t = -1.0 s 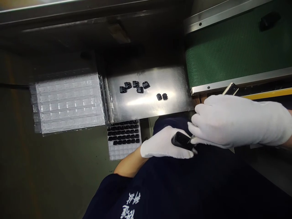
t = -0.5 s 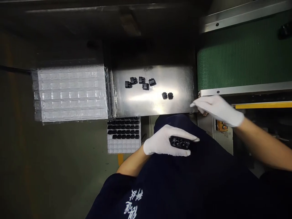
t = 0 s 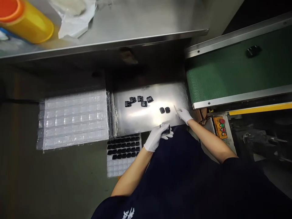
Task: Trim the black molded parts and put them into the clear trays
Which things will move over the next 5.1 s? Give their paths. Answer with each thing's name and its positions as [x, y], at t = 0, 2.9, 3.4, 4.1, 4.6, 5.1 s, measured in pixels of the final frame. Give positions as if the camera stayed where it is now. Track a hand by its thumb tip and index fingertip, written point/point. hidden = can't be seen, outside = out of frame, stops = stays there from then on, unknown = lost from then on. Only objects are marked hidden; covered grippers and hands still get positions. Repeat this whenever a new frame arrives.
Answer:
cream-handled trimming knife: [177, 112] [186, 114] [190, 119] [221, 157] [241, 171] [248, 184]
black molded part: [166, 130] [169, 132] [153, 135] [190, 150] [196, 155] [197, 156]
left hand: [170, 123]/[171, 129] [178, 134]/[173, 126] [164, 135]/[164, 130] [204, 163]/[200, 150] [211, 169]/[207, 157] [213, 173]/[210, 161]
right hand: [177, 111]/[176, 109] [198, 125]/[196, 126] unknown

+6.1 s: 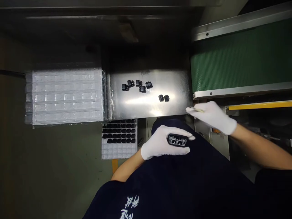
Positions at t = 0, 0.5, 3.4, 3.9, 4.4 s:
cream-handled trimming knife: [197, 109] [177, 98] [174, 98] stops
black molded part: [177, 141] [159, 119] hidden hidden hidden
black molded part: [161, 98] [161, 98] [161, 98] [161, 98] [156, 102]
left hand: [191, 152]/[193, 138] [169, 125]/[170, 118] [166, 114]/[165, 113] [165, 101]/[160, 94] [163, 103]/[158, 101]
right hand: [186, 110]/[199, 118] [175, 101]/[175, 99] unknown

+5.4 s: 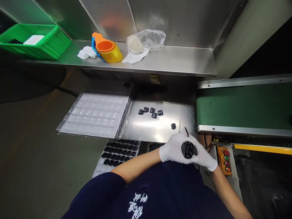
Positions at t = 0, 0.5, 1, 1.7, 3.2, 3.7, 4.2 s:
black molded part: hidden [158, 123] [159, 129] [155, 131] [155, 132] [146, 117] [146, 117]
black air blow gun with thin nozzle: [192, 144] [182, 136] [176, 138] [173, 139] [178, 145] [187, 149] [190, 146]
right hand: [186, 150]/[185, 136] [177, 138]/[179, 141] [173, 139]/[180, 143] [169, 141]/[177, 144] [176, 147]/[180, 151] [185, 152]/[187, 156] [188, 148]/[189, 153]

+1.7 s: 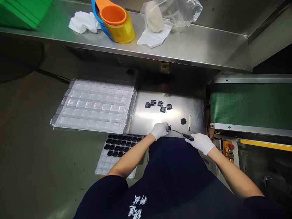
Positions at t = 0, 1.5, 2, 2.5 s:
black molded part: [168, 128] [168, 129] [157, 112] [157, 112]
black air blow gun with thin nozzle: [188, 137] [192, 142] [199, 145] [202, 143]
left hand: [167, 132]/[166, 129] [170, 126]/[171, 129] unknown
right hand: [186, 139]/[192, 141] [191, 145]/[194, 148] [197, 148]/[199, 152] [200, 145]/[201, 148]

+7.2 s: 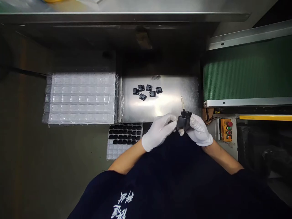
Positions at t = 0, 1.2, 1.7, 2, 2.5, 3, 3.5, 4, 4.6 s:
black molded part: [184, 120] [167, 121] [176, 123] [185, 129] [180, 129] [179, 129] [170, 131] [178, 131] [189, 132]
left hand: [179, 121]/[176, 128] [170, 128]/[162, 137] [174, 130]/[164, 135] [173, 128]/[174, 132] [178, 125]/[173, 129] [174, 118]/[168, 130] [164, 116]/[163, 129] [166, 116]/[161, 136] [192, 145]/[191, 117]
right hand: [190, 117]/[181, 125] [169, 136]/[189, 141] [170, 126]/[170, 126] [176, 142]/[174, 126] [183, 127]/[173, 128] [180, 125]/[178, 117] [174, 122]/[164, 117] [170, 128]/[167, 124] [191, 135]/[177, 129]

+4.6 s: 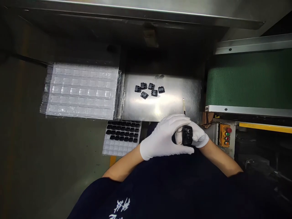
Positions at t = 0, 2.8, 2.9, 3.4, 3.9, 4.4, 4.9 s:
black molded part: [144, 95] [144, 95] [144, 95] [161, 109] [184, 116] [173, 126] [169, 126]
black molded part: [187, 135] [107, 137] stops
left hand: [191, 152]/[193, 123] [131, 108]/[133, 112] [140, 99]/[137, 101] [163, 112]/[158, 108] [174, 121]/[172, 115] [181, 132]/[175, 137] [175, 133]/[166, 138]
right hand: [192, 142]/[178, 134] [150, 118]/[152, 122] [158, 116]/[159, 120] [173, 114]/[173, 115] [189, 116]/[180, 119] [182, 125]/[179, 137] [169, 139]/[172, 136]

